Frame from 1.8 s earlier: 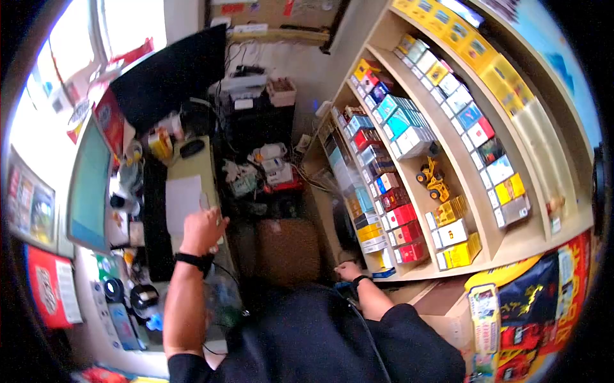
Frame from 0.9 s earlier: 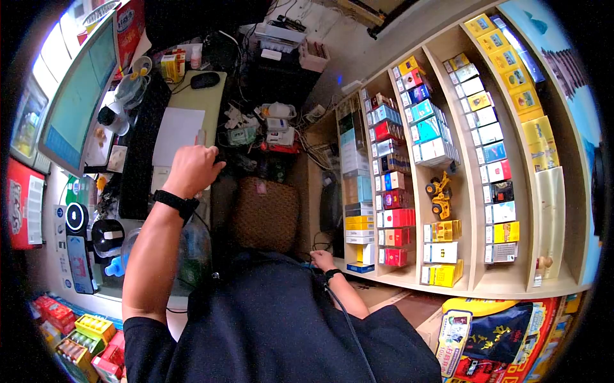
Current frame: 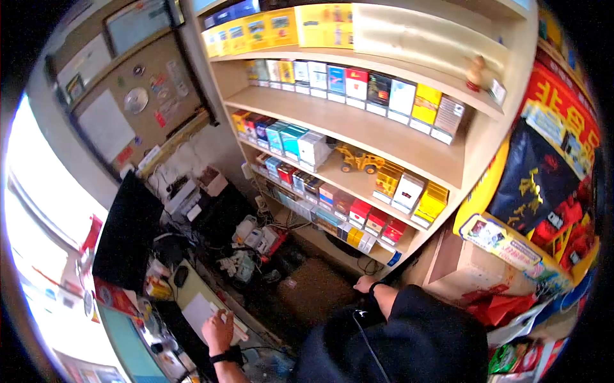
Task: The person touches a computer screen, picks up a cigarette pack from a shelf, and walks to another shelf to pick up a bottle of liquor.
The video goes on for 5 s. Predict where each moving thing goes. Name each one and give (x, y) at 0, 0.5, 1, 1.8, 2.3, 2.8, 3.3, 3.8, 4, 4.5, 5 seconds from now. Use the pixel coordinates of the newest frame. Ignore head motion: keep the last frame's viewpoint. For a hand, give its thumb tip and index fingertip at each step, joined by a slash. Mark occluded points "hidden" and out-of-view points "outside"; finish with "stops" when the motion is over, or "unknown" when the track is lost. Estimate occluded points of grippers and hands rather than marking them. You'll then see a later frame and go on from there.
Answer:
left hand: (231, 314)/(224, 315) (222, 310)/(224, 305) (234, 327)/(236, 323) (300, 362)/(300, 358) outside outside outside outside outside outside outside
right hand: (353, 289)/(359, 288) (351, 288)/(358, 290) (352, 291)/(357, 292) (354, 293)/(359, 294) (348, 291)/(352, 291) (371, 252)/(360, 266) (387, 242)/(375, 250) (390, 241)/(376, 246) (389, 243)/(376, 248) (368, 257)/(367, 262) (332, 266)/(333, 271)

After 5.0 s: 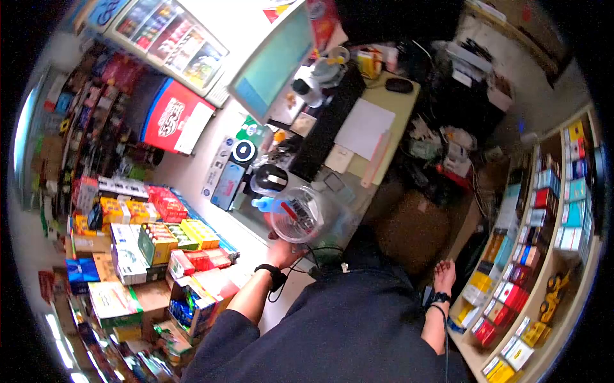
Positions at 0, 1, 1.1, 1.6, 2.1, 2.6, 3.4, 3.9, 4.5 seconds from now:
left hand: (304, 252)/(299, 238) (303, 253)/(295, 245) (302, 253)/(296, 246) (289, 242)/(281, 237) (298, 231)/(300, 217) (290, 237)/(292, 229) (295, 242)/(296, 233) (290, 245)/(291, 236) (290, 247)/(290, 237)
right hand: (452, 260)/(447, 261) (392, 210)/(390, 213) (379, 210)/(378, 213) (358, 226)/(362, 228) (350, 221)/(355, 226) (348, 225)/(349, 227) (348, 236)/(351, 234) stops

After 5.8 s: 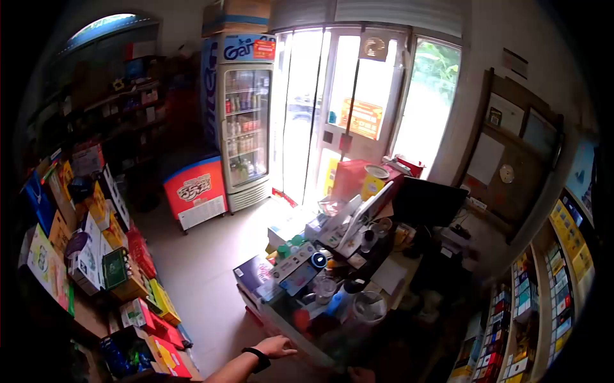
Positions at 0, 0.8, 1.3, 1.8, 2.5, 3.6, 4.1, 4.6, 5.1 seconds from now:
left hand: (297, 352)/(288, 349) outside outside outside outside unknown
right hand: (350, 368)/(352, 371) (237, 365)/(249, 364) (193, 345)/(202, 342) (208, 370)/(214, 364) outside unknown

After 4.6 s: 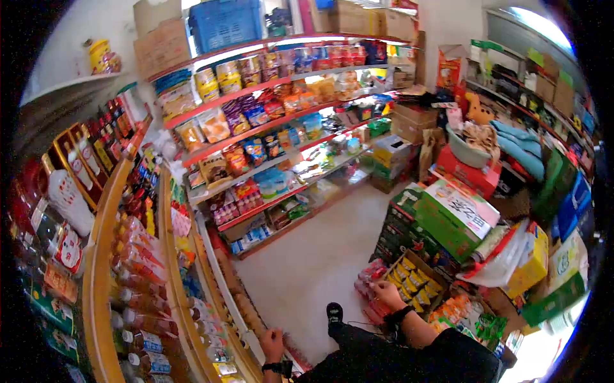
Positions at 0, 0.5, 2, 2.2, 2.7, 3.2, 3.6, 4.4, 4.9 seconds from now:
left hand: (280, 326)/(278, 333) (228, 286)/(228, 293) (260, 170)/(258, 167) (259, 163)/(258, 163) (271, 136)/(269, 135) (301, 135)/(300, 137) (341, 124)/(341, 127) (376, 133)/(372, 136) (382, 146)/(377, 144)
right hand: (371, 286)/(372, 291) (321, 213)/(324, 219) (390, 239)/(384, 241) (380, 206)/(374, 210) (374, 157)/(370, 161) (398, 174)/(393, 176) (408, 180)/(402, 182) (382, 193)/(377, 192) (331, 232)/(330, 230)

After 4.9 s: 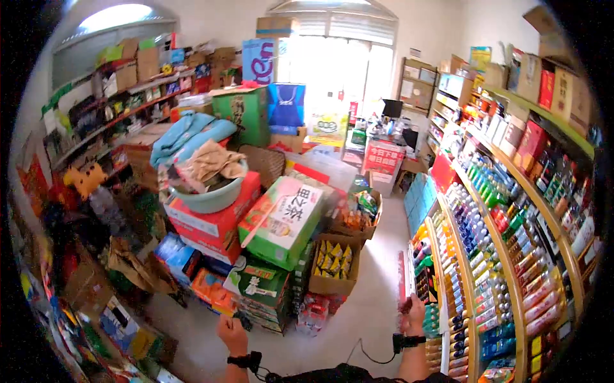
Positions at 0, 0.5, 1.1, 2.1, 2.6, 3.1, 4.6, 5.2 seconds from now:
left hand: (232, 316)/(230, 327) (320, 299)/(313, 316) (427, 250)/(416, 259) (478, 245)/(470, 246) (502, 256)/(506, 249) (505, 259)/(510, 254) stops
right hand: (414, 294)/(409, 301) (466, 291)/(461, 296) (504, 340)/(496, 343) (521, 312)/(522, 315) stops

